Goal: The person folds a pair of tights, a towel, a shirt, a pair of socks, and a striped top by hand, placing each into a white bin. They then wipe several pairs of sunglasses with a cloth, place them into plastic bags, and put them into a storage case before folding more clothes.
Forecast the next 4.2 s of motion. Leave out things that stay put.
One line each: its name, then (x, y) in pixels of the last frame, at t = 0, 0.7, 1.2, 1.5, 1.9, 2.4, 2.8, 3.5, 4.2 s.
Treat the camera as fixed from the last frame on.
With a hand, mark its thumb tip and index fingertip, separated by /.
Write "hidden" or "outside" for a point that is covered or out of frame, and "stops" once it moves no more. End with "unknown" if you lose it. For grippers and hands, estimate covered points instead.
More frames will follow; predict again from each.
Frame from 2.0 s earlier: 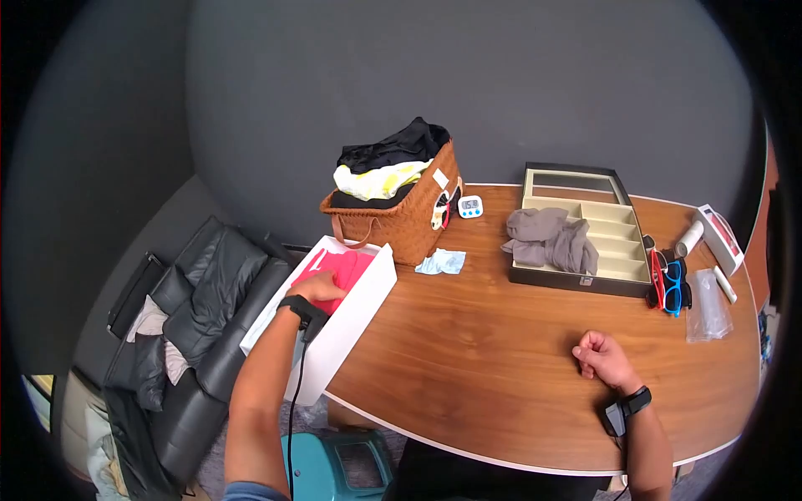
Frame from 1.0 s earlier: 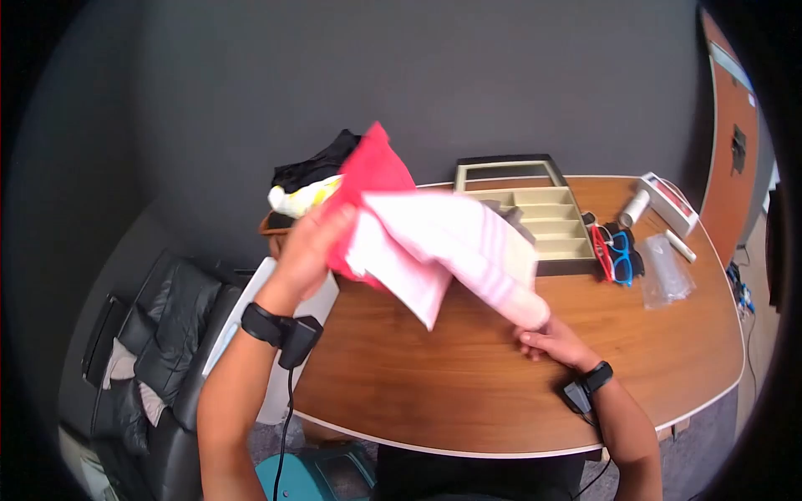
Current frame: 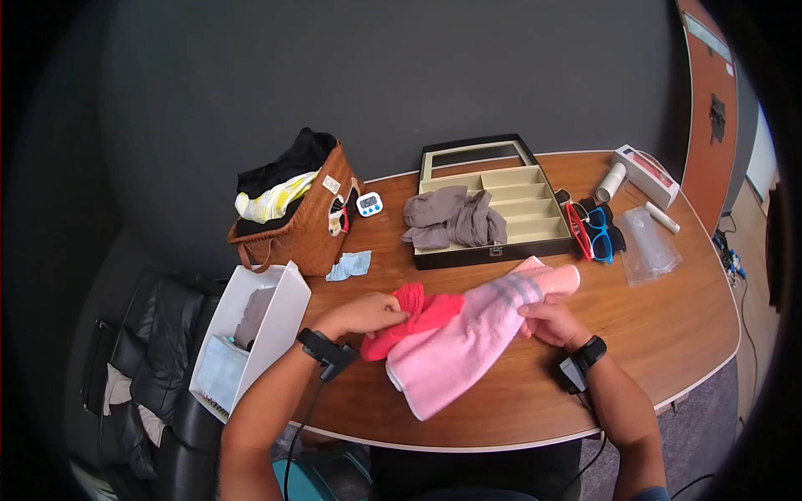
red cloth: (414, 316) (386, 230) (420, 247) (412, 259) (412, 259) (412, 259) (417, 269) (388, 237) (388, 237)
pink towel: (470, 341) (481, 337) (479, 338) (484, 337) (449, 272) (473, 198) (481, 221) stops
light blue towel: (221, 371) (221, 371) (221, 371) (221, 371) (221, 371) (221, 371) (221, 371) (221, 371) (199, 366)
left hand: (410, 307)/(395, 321) (339, 186)/(343, 206) (426, 288)/(418, 289) (442, 339)/(427, 334) (414, 179)/(423, 191) (434, 147)/(435, 158) (403, 263)/(398, 258) (261, 311)/(255, 307) (252, 358)/(249, 349)
right hand: (522, 308)/(517, 312) (535, 295)/(513, 282) (530, 292)/(523, 297) (541, 288)/(525, 288) (553, 274)/(552, 292) (538, 283)/(533, 299) (524, 292)/(523, 307) (515, 309)/(508, 312) (514, 309)/(509, 313)

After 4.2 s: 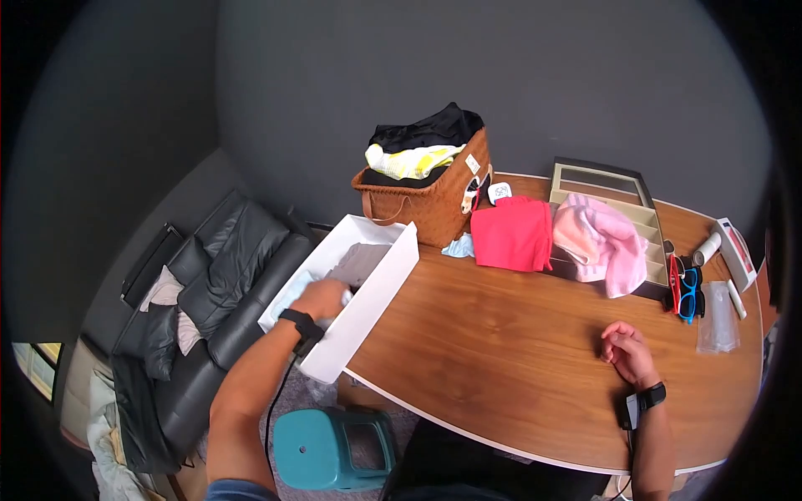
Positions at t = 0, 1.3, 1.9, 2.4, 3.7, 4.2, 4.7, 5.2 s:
light blue towel: (292, 296) (538, 300) (526, 269) (525, 210) (549, 207) stops
black and white striped top: (303, 340) (303, 340) (303, 340) (303, 340) (556, 359) (547, 360) (586, 194) (566, 177)
left hand: (345, 305)/(344, 294) (526, 262)/(548, 246) (539, 225)/(523, 237) (536, 123)/(528, 140) (556, 352)/(547, 348) (551, 347)/(543, 339) (518, 108)/(523, 117) (560, 57)/(565, 63)

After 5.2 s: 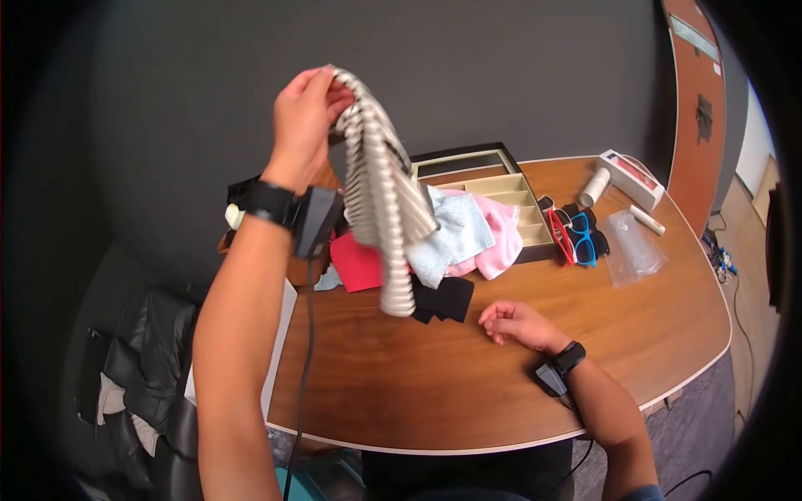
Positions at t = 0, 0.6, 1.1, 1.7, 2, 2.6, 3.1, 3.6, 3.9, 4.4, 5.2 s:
black and white striped top: (380, 188) (443, 232) stops
gray tights: (244, 321) (244, 321) (244, 321) (248, 317) (205, 252) (346, 237) (345, 276) (337, 258) (345, 265) (345, 302) (345, 302)
gray tights: hidden hidden hidden hidden (229, 321) hidden hidden hidden hidden hidden (257, 310)
left hand: (331, 75)/(340, 78) (248, 319)/(244, 313) (267, 351)/(262, 330) (239, 325)/(239, 325) (182, 247)/(185, 245) (302, 208)/(309, 214) (310, 200)/(318, 205) (304, 192)/(311, 195) (304, 194)/(315, 196) (269, 236)/(273, 247) (249, 316)/(243, 307)

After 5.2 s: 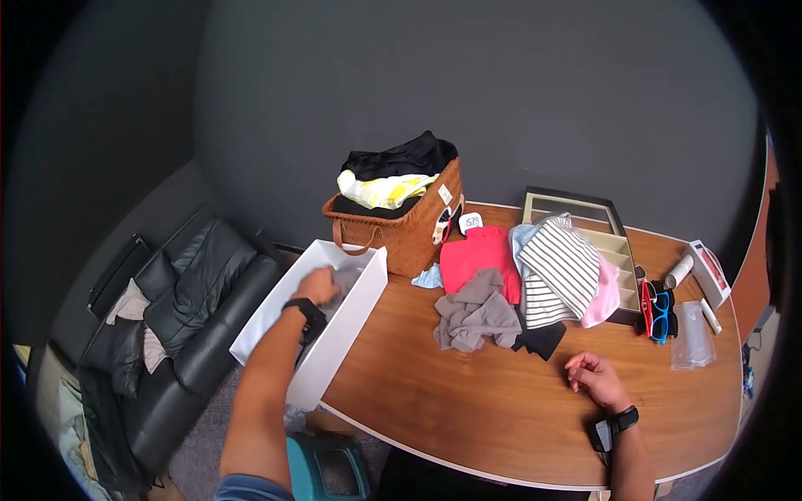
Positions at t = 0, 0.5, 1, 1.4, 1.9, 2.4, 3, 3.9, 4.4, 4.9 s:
gray tights: (343, 283) (424, 274) (518, 280) (559, 227) (588, 283) stops
gray tights: hidden (428, 322) (488, 350) (488, 350) (471, 350) (466, 233) (467, 255) (528, 242) stops
light blue shirt: (291, 352) (291, 352) (291, 352) (291, 352) (291, 352) (291, 352) (291, 352) (291, 352) (267, 338) (377, 201)
left hand: (336, 286)/(330, 275) (406, 236)/(398, 253) (495, 188)/(482, 210) (575, 128)/(577, 140) (474, 331)/(470, 324) (477, 173)/(474, 174) (468, 175)/(469, 175) (333, 304)/(329, 288) (321, 344)/(321, 339) (328, 141)/(331, 130)

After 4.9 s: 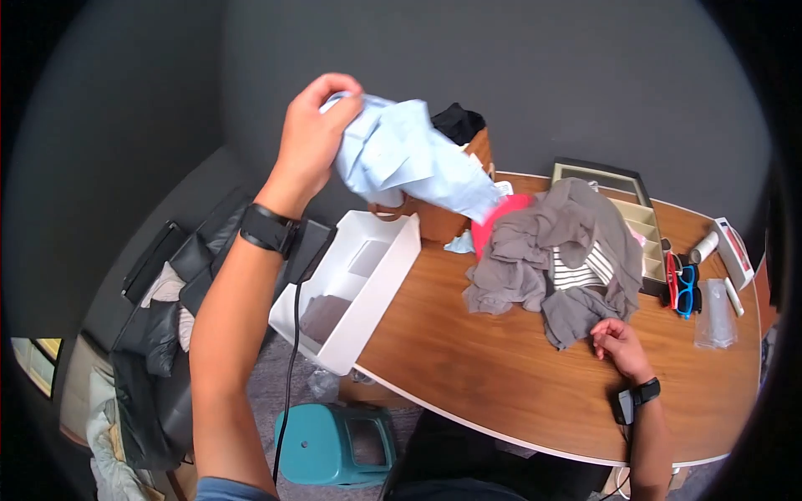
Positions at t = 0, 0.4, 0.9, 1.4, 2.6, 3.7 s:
light blue shirt: (407, 154) (535, 266) (549, 324) stops
gray tights: (323, 317) (323, 317) (323, 317) (327, 304) (534, 239) (509, 309)
left hand: (360, 107)/(363, 97) (512, 151)/(522, 145) (350, 310)/(353, 282) (345, 287)/(340, 286) (532, 142)/(525, 133) (427, 252)/(418, 218)

